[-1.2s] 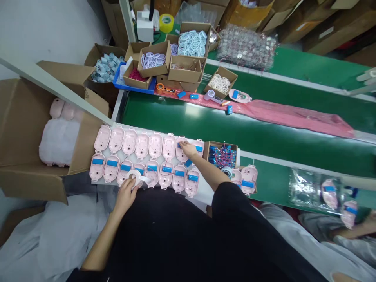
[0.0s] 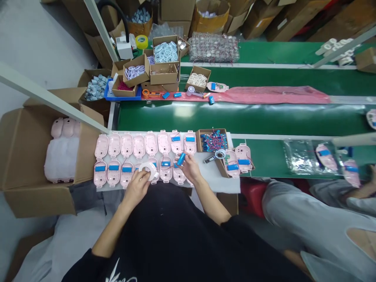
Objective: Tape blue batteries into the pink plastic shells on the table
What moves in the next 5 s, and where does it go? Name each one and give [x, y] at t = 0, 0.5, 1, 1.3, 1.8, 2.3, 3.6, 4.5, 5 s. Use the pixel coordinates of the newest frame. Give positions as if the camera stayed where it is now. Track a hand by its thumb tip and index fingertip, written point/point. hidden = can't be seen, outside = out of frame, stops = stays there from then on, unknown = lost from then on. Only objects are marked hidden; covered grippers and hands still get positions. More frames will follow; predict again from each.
white tape roll: [148, 171] [150, 168] [123, 159] [118, 166] [143, 167] [157, 170] [144, 169] [115, 185] [112, 186]
blue battery: [181, 160] [171, 166] [175, 177] [177, 173] [177, 183] [180, 166] [153, 168] [161, 139] hidden
left hand: [149, 180]/[153, 174] [152, 179]/[154, 172] [127, 168]/[127, 161] [123, 175]/[123, 169] [143, 177]/[148, 172] [152, 178]/[161, 173] [139, 176]/[148, 170] [118, 192]/[120, 188] [115, 193]/[117, 188]
right hand: [185, 156]/[184, 154] [165, 172]/[166, 161] [170, 178]/[168, 172] [177, 173]/[177, 162] [177, 184]/[172, 164] [179, 175]/[175, 159] [152, 166]/[153, 160] [163, 142]/[161, 139] [161, 142]/[158, 140]

